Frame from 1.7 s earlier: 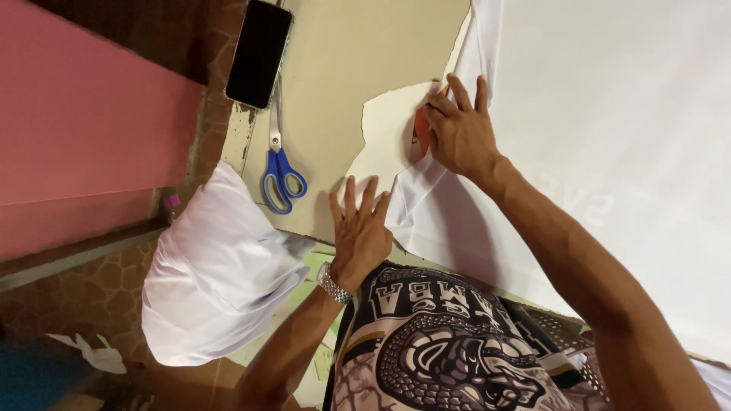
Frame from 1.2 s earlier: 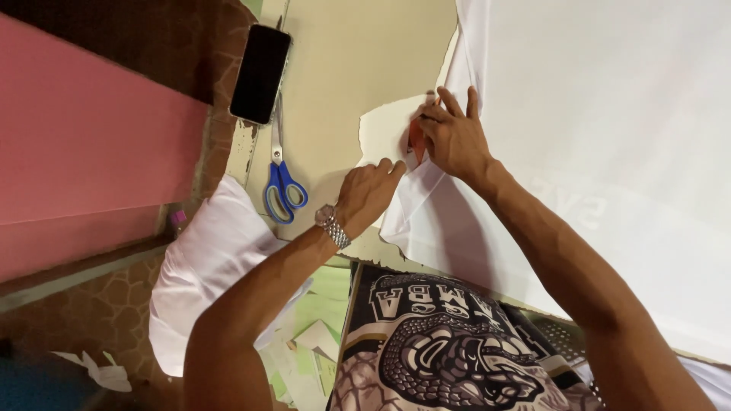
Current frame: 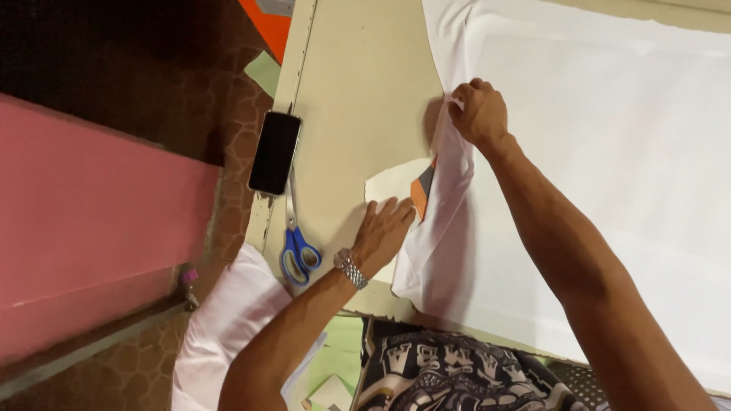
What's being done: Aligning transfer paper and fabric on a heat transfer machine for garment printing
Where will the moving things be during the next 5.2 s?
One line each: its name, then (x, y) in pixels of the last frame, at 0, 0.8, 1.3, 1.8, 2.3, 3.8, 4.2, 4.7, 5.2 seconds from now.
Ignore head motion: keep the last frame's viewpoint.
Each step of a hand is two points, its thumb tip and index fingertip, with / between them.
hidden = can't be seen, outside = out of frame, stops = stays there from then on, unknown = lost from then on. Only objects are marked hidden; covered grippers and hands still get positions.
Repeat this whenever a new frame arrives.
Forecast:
white fabric sheet: (611, 188) (569, 152) (562, 158) (581, 192) (582, 197) (610, 207) (604, 202) (602, 209) (586, 199)
printed transfer paper: (397, 186) (396, 179) (396, 182) (403, 182) (404, 180) (426, 235) (391, 259) (376, 262) (364, 259)
left hand: (395, 228)/(411, 216) (399, 213)/(410, 204) (406, 222)/(415, 208) (395, 227)/(414, 210) (395, 234)/(413, 211) (390, 240)/(415, 211) (392, 244)/(418, 199) (399, 231)/(407, 210) (387, 228)/(407, 207)
right hand: (453, 108)/(456, 99) (415, 26)/(419, 3) (419, 213)/(423, 206) (411, 266)/(416, 262) (413, 266)/(421, 268) (512, 252)/(519, 250) (439, 275)/(444, 265) (406, 294)/(404, 284) (432, 260)/(430, 250)

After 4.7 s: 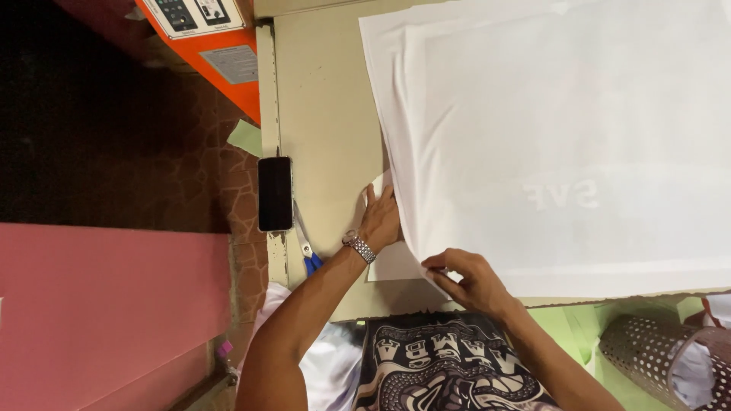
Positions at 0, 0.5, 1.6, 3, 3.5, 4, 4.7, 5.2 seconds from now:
white fabric sheet: (565, 137) (556, 140) (550, 140) (547, 152) (551, 155) (554, 161) (549, 160) (548, 167)
printed transfer paper: (393, 263) (382, 263) (380, 263) (378, 263) stops
left hand: (405, 228)/(405, 206) (393, 228)/(405, 203) (388, 235)/(397, 210) (386, 231)/(388, 225) stops
right hand: (426, 273)/(421, 265) (443, 242)/(438, 234) (403, 262)/(392, 238) (400, 304)/(385, 281) (393, 297)/(391, 281) (393, 300)/(385, 282) (408, 306)/(405, 292) (426, 299)/(427, 263)

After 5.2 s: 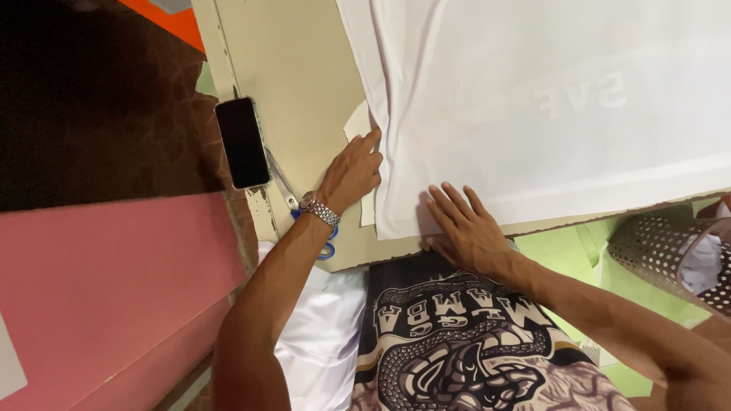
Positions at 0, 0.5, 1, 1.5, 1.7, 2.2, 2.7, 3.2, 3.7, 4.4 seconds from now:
white fabric sheet: (565, 63) (577, 42) (576, 29) (571, 36) (578, 35) (571, 34) (567, 36) (575, 25) (586, 14) outside
printed transfer paper: (367, 209) (366, 204) (368, 170) (365, 134) (365, 129) (364, 129) (362, 127) (361, 90) stops
left hand: (374, 173)/(374, 168) (369, 163)/(371, 156) (364, 73)/(349, 72) (353, 126)/(347, 120) (348, 125)/(348, 120) (347, 126)/(346, 120) (347, 124)/(344, 119) (363, 69)/(356, 73) (347, 43)/(340, 34) outside
right hand: (427, 239)/(425, 201) (420, 238)/(424, 195) (424, 231)/(427, 194) (431, 233)/(426, 193) (432, 236)/(426, 194) (430, 225)/(424, 183) (419, 200)/(418, 160) (421, 202)/(421, 160) (421, 197)/(421, 158) (422, 198)/(421, 151)

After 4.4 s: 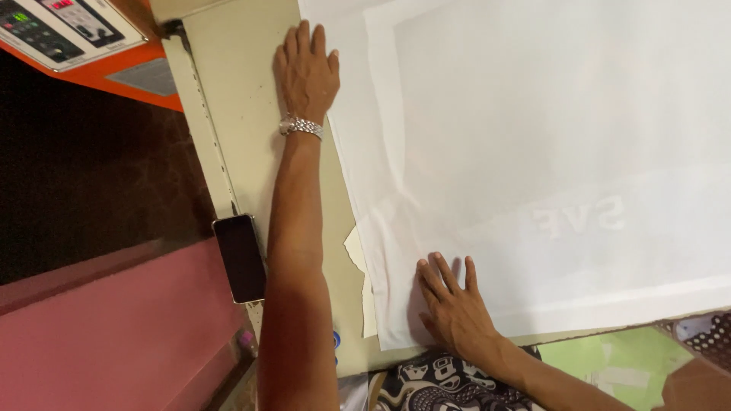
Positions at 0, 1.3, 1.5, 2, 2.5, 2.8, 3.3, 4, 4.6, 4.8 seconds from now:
white fabric sheet: (560, 143) (549, 158) (546, 160) (547, 161) (553, 165) (562, 167) (566, 167) (530, 164) (413, 181) (383, 186)
printed transfer paper: (358, 251) (358, 251) (358, 251) (358, 251) (358, 251) (351, 247) (350, 244) (347, 242) (347, 234) (350, 234)
left hand: (335, 50)/(319, 25) (406, 242)/(395, 201) (402, 240)/(379, 197) (392, 262)/(365, 224) (378, 303)/(365, 281) (365, 290)/(354, 268) (363, 291)/(355, 262) (362, 284)/(352, 259) (344, 286)/(342, 261) (351, 285)/(338, 258)
right hand: (421, 315)/(419, 270) (423, 312)/(417, 272) (423, 311)/(417, 272) (423, 311)/(417, 273) (424, 313)/(417, 276) (424, 313)/(417, 276) (424, 313)/(416, 277) (347, 205)/(343, 206) (357, 213)/(348, 214) (359, 221)/(352, 224)

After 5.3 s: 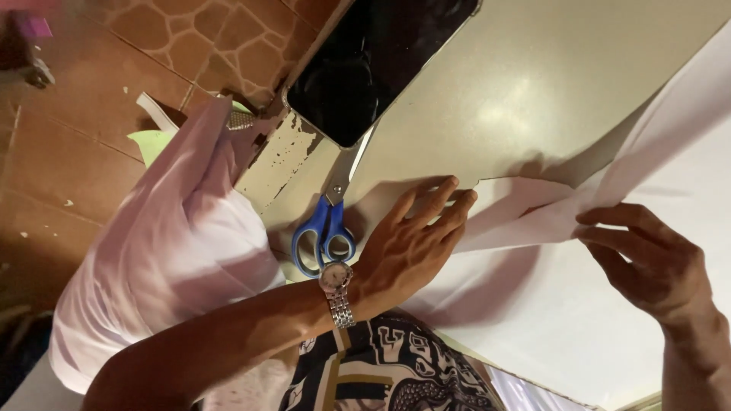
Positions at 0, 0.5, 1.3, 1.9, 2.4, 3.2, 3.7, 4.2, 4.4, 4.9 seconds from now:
white fabric sheet: (680, 194) (685, 188) outside (687, 305) (639, 331) (637, 354) (665, 336) (684, 320) (685, 301) (692, 292)
printed transfer paper: (508, 200) (516, 197) (516, 195) (503, 226) (492, 224) (485, 191) (484, 176) (449, 181) stops
left hand: (446, 231)/(469, 207) (441, 232)/(469, 207) (432, 230)/(473, 206) (442, 235)/(470, 220) (433, 243)/(468, 221) (431, 239)/(467, 215) (440, 235)/(466, 210) (709, 62)/outside outside outside
right hand: (582, 237)/(581, 235) (592, 248)/(591, 245) (586, 204)/(587, 204) (458, 338)/(455, 333) (378, 339)/(390, 313) (383, 350)/(387, 334) (412, 308)/(429, 295) (418, 318)/(426, 289) (420, 318)/(429, 288) (406, 322)/(419, 290)

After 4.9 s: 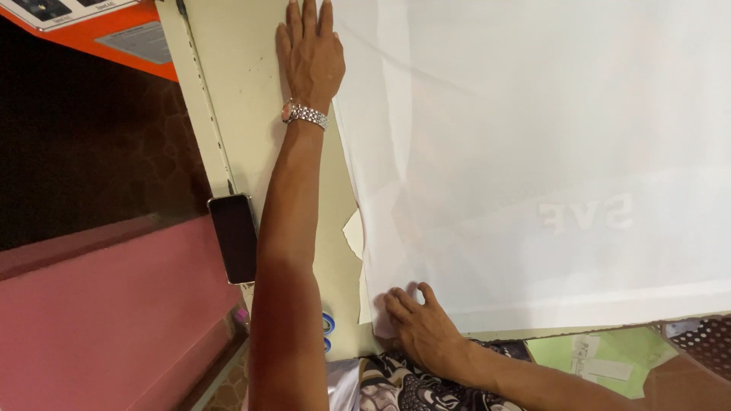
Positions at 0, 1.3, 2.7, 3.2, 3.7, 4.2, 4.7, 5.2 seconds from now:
white fabric sheet: (565, 137) (604, 179) (609, 137) (641, 150) (623, 127) (668, 68) (670, 27) (670, 10)
printed transfer paper: (355, 235) (355, 235) (345, 233) (343, 236) (339, 228) (314, 194) (295, 149) (290, 135)
left hand: (332, 35)/(325, 2) (395, 215)/(399, 203) (482, 249)/(430, 231) (512, 263)/(468, 238) (499, 247)/(456, 226) (468, 200)/(422, 178) (450, 156)/(405, 131) (450, 143)/(403, 118)
right hand: (392, 342)/(393, 314) (496, 323)/(488, 305) outside unknown

